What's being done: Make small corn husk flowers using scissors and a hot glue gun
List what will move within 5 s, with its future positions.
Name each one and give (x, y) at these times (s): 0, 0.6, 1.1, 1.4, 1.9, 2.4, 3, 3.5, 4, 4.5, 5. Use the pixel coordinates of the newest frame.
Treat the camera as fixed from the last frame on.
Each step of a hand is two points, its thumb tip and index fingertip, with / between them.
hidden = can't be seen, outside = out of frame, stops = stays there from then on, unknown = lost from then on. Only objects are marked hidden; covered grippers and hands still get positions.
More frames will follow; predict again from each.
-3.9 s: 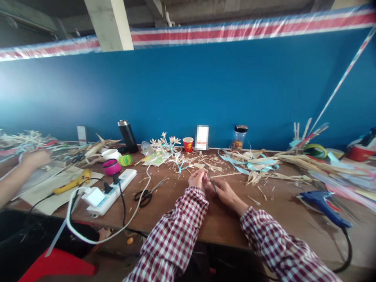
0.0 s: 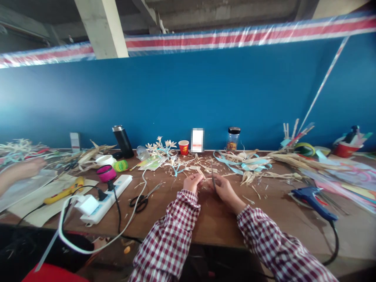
small corn husk piece: (201, 179) (210, 182) (210, 182) (210, 182) (210, 182) (210, 182) (203, 178) stops
left hand: (202, 175)/(203, 177) (214, 184)/(213, 187) (215, 185)/(212, 182) (215, 183)/(210, 179) (214, 183)/(211, 180) (214, 183)/(212, 181) (203, 174)/(203, 174) stops
right hand: (208, 183)/(207, 176) (214, 181)/(213, 173) (213, 181)/(214, 174) (213, 180)/(214, 174) (212, 180)/(213, 175) (214, 179)/(216, 173) (209, 186)/(207, 181) (209, 189)/(205, 185) stops

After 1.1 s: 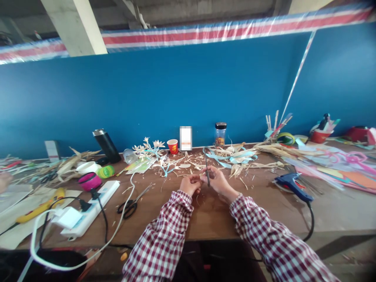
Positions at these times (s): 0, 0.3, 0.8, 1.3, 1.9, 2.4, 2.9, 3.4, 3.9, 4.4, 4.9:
black-handled scissors: (207, 175) (207, 174) (207, 176) (208, 175) (199, 179) (197, 180) (198, 182) (198, 182) (198, 182) (199, 182) (205, 179)
small corn husk piece: (199, 179) (199, 179) (199, 179) (199, 179) (192, 176) stops
left hand: (204, 181)/(202, 178) (204, 180)/(199, 176) (203, 179)/(200, 177) (203, 179)/(201, 178) (192, 172)/(192, 172) (193, 171)/(192, 172) (193, 172)/(193, 173) (193, 171)/(193, 173) (193, 171)/(194, 173) (192, 172)/(193, 174) (195, 174)/(194, 176)
right hand: (201, 177)/(203, 171) (201, 177)/(203, 171) (200, 177)/(202, 171) (201, 176)/(204, 170) (198, 184)/(196, 179) (198, 186)/(194, 182) (197, 186)/(193, 183) (196, 185)/(193, 183) (196, 184)/(193, 182) (196, 184)/(192, 182) (199, 179)/(197, 174)

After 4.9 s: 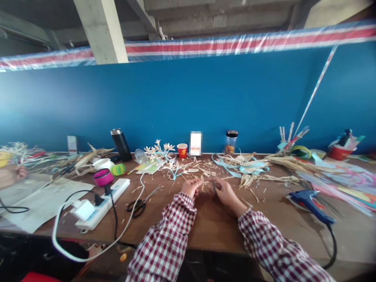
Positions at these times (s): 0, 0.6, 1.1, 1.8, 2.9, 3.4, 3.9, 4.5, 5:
black-handled scissors: (214, 186) (218, 186) (219, 185) (220, 178) (206, 192) stops
small corn husk piece: (203, 183) (209, 185) (211, 180) (211, 181) (198, 182) stops
left hand: (204, 180)/(203, 182) (213, 194)/(211, 196) (210, 180)/(208, 177) (211, 180)/(211, 181) (196, 173)/(196, 176) (198, 174)/(198, 178) stops
right hand: (209, 186)/(206, 180) (213, 191)/(210, 183) (215, 184)/(215, 178) (213, 180)/(217, 176) (201, 193)/(198, 193) (202, 191)/(199, 195) (202, 191)/(203, 198) stops

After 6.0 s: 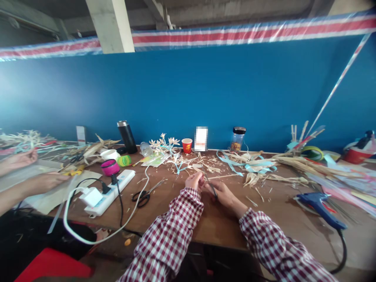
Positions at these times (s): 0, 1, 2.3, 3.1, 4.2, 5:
black-handled scissors: (211, 187) (211, 188) (219, 179) (219, 180) (211, 181) (210, 182)
small corn husk piece: (203, 177) (199, 178) (209, 178) (210, 181) (202, 178) (202, 178)
left hand: (201, 172)/(202, 173) (200, 173)/(199, 174) (206, 175)/(206, 176) (212, 180)/(209, 182) (211, 184)/(213, 184) (208, 185)/(211, 187)
right hand: (206, 187)/(207, 192) (206, 187)/(209, 194) (213, 182)/(213, 175) (213, 182)/(215, 175) (218, 187)/(213, 176) (217, 188)/(212, 176)

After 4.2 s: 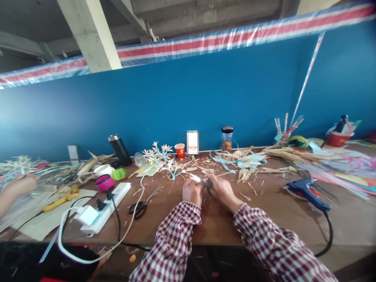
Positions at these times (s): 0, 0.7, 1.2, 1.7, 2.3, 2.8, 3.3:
black-handled scissors: (204, 183) (203, 183) (209, 181) (202, 185) (211, 178) (219, 177) (217, 177)
left hand: (204, 185)/(206, 185) (202, 186)/(205, 188) (199, 179)/(200, 180) (197, 178)/(198, 180) unknown
right hand: (212, 187)/(206, 177) (211, 188)/(205, 177) (206, 181)/(206, 174) (202, 190)/(202, 189) (209, 183)/(211, 175) (218, 184)/(221, 175) (219, 181)/(221, 177)

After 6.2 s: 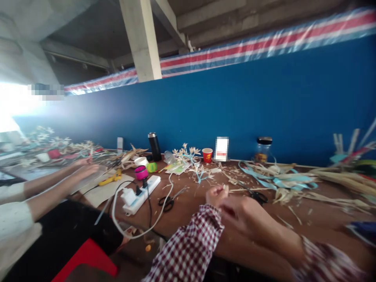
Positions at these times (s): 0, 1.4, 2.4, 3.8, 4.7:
right hand: (225, 201)/(223, 199) (230, 190)/(229, 187) (229, 190)/(229, 188) (230, 190)/(229, 191) (233, 188)/(232, 191)

